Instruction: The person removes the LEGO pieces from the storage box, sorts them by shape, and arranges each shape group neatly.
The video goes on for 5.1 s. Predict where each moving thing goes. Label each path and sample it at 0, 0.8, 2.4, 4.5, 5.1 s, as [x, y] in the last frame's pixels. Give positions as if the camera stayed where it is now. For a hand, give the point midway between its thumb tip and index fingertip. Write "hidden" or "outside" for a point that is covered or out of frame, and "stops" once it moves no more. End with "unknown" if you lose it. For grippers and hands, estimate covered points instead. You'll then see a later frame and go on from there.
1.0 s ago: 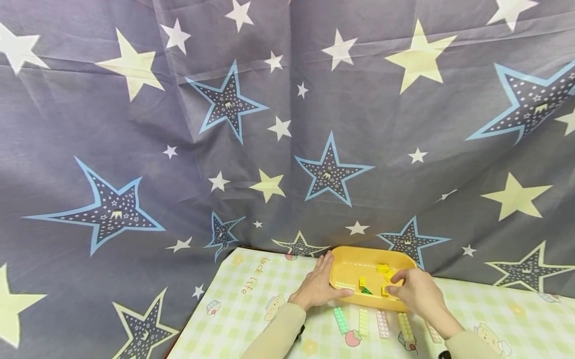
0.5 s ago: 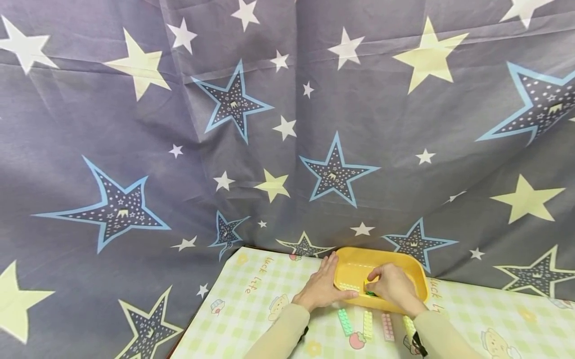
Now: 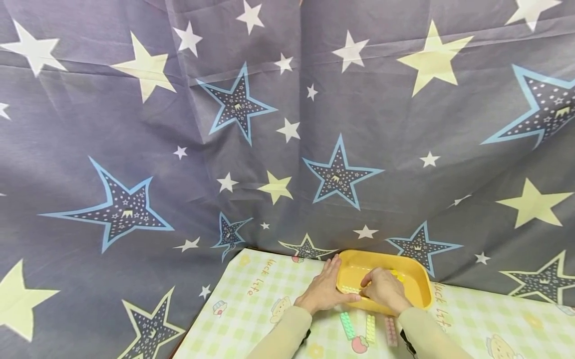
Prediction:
long pale yellow brick: [350, 290] [349, 288] [399, 285] [466, 334] [466, 334]
right hand: [353, 289] [350, 287] [397, 291] unknown

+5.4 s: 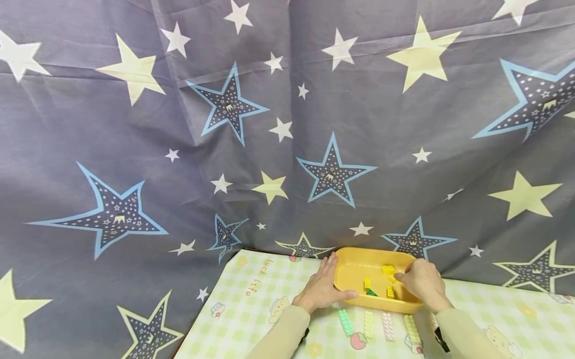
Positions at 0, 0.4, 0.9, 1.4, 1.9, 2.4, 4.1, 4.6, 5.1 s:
small yellow brick: [394, 276] [392, 275] [393, 273] [394, 271] [398, 274] [395, 280] [367, 348] [365, 350] [363, 351]
right hand: [393, 279] [386, 275] [387, 275] [388, 276] [391, 283] [389, 290] [359, 358] unknown

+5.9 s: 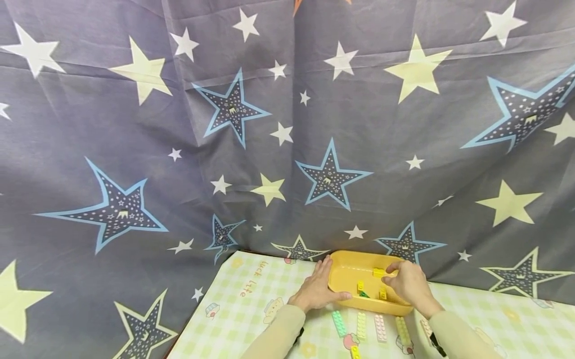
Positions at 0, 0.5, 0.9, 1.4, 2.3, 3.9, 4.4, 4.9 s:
small yellow brick: [379, 273] [379, 273] [378, 272] [377, 273] [384, 287] hidden hidden [373, 348]
right hand: [376, 275] [378, 272] [375, 272] [375, 277] [378, 291] unknown

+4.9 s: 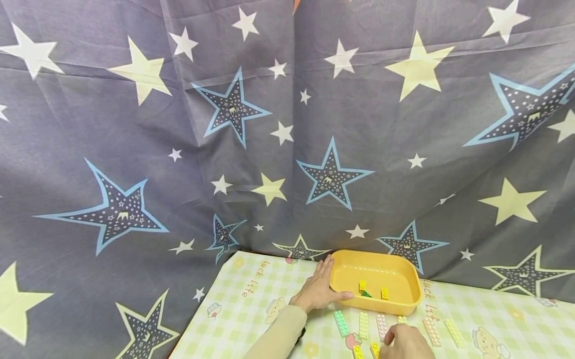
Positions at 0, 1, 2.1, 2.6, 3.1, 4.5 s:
small yellow brick: [385, 294] [384, 294] [383, 290] [382, 287] [381, 281] [384, 277]
right hand: [376, 349] [381, 290] [378, 291] [377, 289] [373, 286] [377, 282]

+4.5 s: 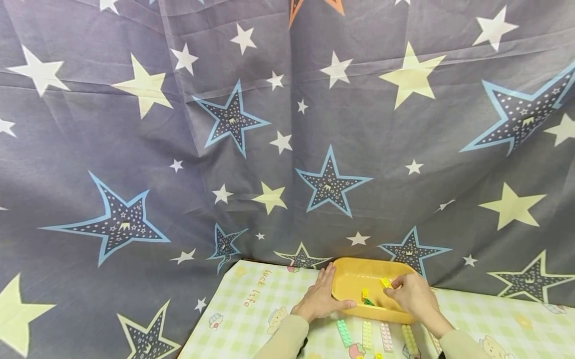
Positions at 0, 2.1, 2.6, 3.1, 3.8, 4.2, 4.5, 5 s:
small yellow brick: [386, 284] hidden hidden [404, 358] stops

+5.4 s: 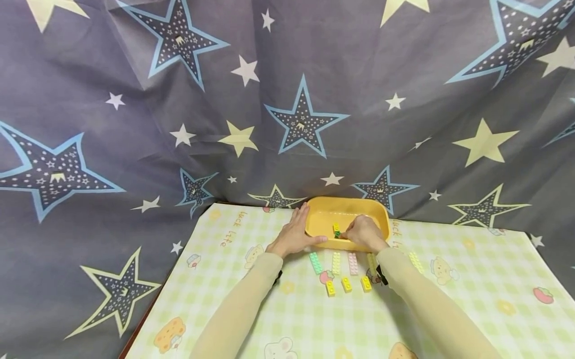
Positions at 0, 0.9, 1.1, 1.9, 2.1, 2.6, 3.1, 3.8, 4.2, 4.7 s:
small dark green brick: [338, 235] [341, 234] [340, 233] [346, 228] [350, 229] [363, 240] [372, 259] [380, 281] stops
right hand: [336, 236] [337, 236] [338, 236] [342, 232] [346, 234] [357, 242] [367, 262] [375, 283] [377, 287] [376, 289]

